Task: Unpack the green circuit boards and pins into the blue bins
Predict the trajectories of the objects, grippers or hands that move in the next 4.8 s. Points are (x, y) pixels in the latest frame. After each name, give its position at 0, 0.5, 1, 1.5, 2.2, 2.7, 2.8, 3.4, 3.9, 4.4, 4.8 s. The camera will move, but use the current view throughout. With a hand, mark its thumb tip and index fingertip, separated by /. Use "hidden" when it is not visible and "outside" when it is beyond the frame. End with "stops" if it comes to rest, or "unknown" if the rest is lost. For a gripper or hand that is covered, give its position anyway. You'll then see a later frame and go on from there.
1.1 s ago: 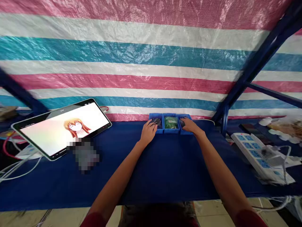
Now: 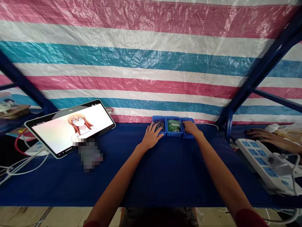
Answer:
bunch of small clear bags: (185, 127) (186, 126) (187, 128) (187, 128) (169, 147) (171, 149) stops
bunch of bagged green circuit boards: (174, 126) (174, 126) (174, 126) (174, 126) (174, 126) (174, 126) (174, 126) (172, 125) (174, 120) (175, 138) (173, 144)
left hand: (162, 134)/(161, 128) (162, 135)/(161, 133) (162, 136)/(161, 132) (162, 135)/(161, 131) (158, 131)/(160, 128) (168, 149)/(171, 141) (171, 153)/(174, 145) (156, 136)/(157, 131) (158, 139)/(159, 131) (158, 136)/(160, 131) (161, 139)/(164, 135)
right hand: (186, 128)/(182, 125) (187, 128)/(183, 126) (189, 133)/(182, 127) (188, 129)/(184, 128) (171, 145)/(167, 140) (184, 126)/(181, 122) (182, 125)/(180, 120) (171, 131)/(167, 121) (174, 122)/(171, 114) (176, 140)/(172, 131) (174, 146)/(172, 135)

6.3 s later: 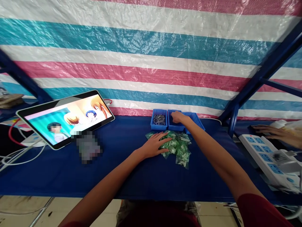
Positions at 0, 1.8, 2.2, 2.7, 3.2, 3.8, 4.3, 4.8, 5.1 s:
blue plastic bin: (159, 119) (159, 119) (159, 119) (159, 119) (159, 119) (158, 120) (163, 116) (180, 126) (179, 125)
bunch of metal pins: (159, 119) (159, 119) (159, 119) (159, 119) (159, 119) (158, 120) (162, 117) (181, 128) (177, 133)
left hand: (168, 150)/(173, 139) (161, 132)/(160, 124) (160, 132)/(159, 124) (160, 133)/(159, 125) (165, 141)/(169, 132) (156, 127)/(156, 124) (165, 129)/(165, 128) (183, 149)/(188, 140) (184, 152)/(191, 141)
right hand: (174, 121)/(171, 118) (189, 123)/(183, 115) (189, 124)/(183, 121) (192, 118)/(187, 117) (183, 124)/(179, 119) (180, 121)/(178, 119) (179, 118)/(177, 115) (192, 123)/(186, 119) (190, 133)/(184, 124)

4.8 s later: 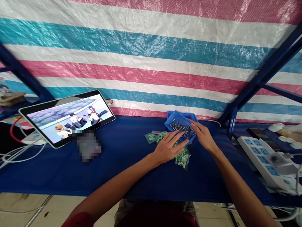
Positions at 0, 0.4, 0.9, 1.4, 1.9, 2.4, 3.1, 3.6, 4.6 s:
blue plastic bin: (181, 127) (179, 126) (180, 128) (180, 129) (181, 129) (183, 128) (182, 121) (172, 118) (160, 120)
bunch of metal pins: (182, 129) (178, 134) (183, 147) stops
left hand: (183, 150)/(188, 142) (184, 153)/(191, 142) (184, 153)/(188, 143) (184, 154)/(188, 143) (185, 154)/(189, 144) (184, 154)/(188, 144) (176, 138)/(176, 131) (169, 130)/(168, 122) (155, 119)/(152, 117)
right hand: (192, 125)/(186, 120) (190, 134)/(185, 125) (187, 139)/(181, 129) (188, 140)/(182, 130) (189, 139)/(184, 130) (191, 137)/(186, 127) (195, 128)/(195, 116) (183, 130)/(182, 115) (196, 130)/(193, 128)

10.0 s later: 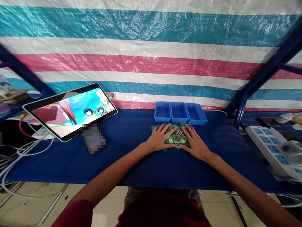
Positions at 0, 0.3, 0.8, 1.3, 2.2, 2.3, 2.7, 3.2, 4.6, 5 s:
single bagged green circuit board: hidden hidden hidden (180, 120) (176, 121) (176, 120) (175, 118) (176, 117) (175, 122) (174, 118)
left hand: (176, 146)/(176, 129) (174, 142)/(172, 128) (174, 142)/(174, 127) (175, 126)/(175, 121) (175, 123)/(175, 122) (174, 122)/(172, 126) (173, 117)/(170, 111) (175, 119)/(173, 118) (172, 120)/(173, 121) (174, 121)/(172, 118)
right hand: (179, 145)/(182, 127) (180, 141)/(181, 128) (181, 140)/(180, 130) (183, 122)/(183, 124) (178, 122)/(178, 125) (179, 121)/(178, 126) (183, 116)/(173, 113) (179, 119)/(178, 122) (181, 123)/(178, 122) (182, 116)/(179, 115)

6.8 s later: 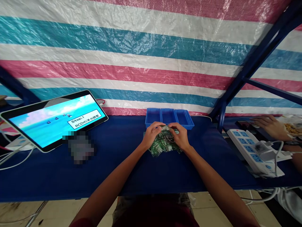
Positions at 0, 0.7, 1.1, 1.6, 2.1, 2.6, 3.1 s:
single bagged green circuit board: (166, 129) (165, 129) (163, 129) (162, 132) (168, 117) stops
left hand: (162, 127)/(165, 127) (163, 128)/(163, 131) (160, 124)/(161, 126) (160, 123)/(160, 125) (155, 125)/(157, 126) (159, 132)/(162, 131) (160, 131)/(159, 133)
right hand: (170, 128)/(168, 128) (169, 128)/(167, 128) (170, 129)/(166, 128) (168, 132)/(165, 132) (179, 119)/(180, 117) (172, 126)/(169, 126) (172, 126)/(169, 126)

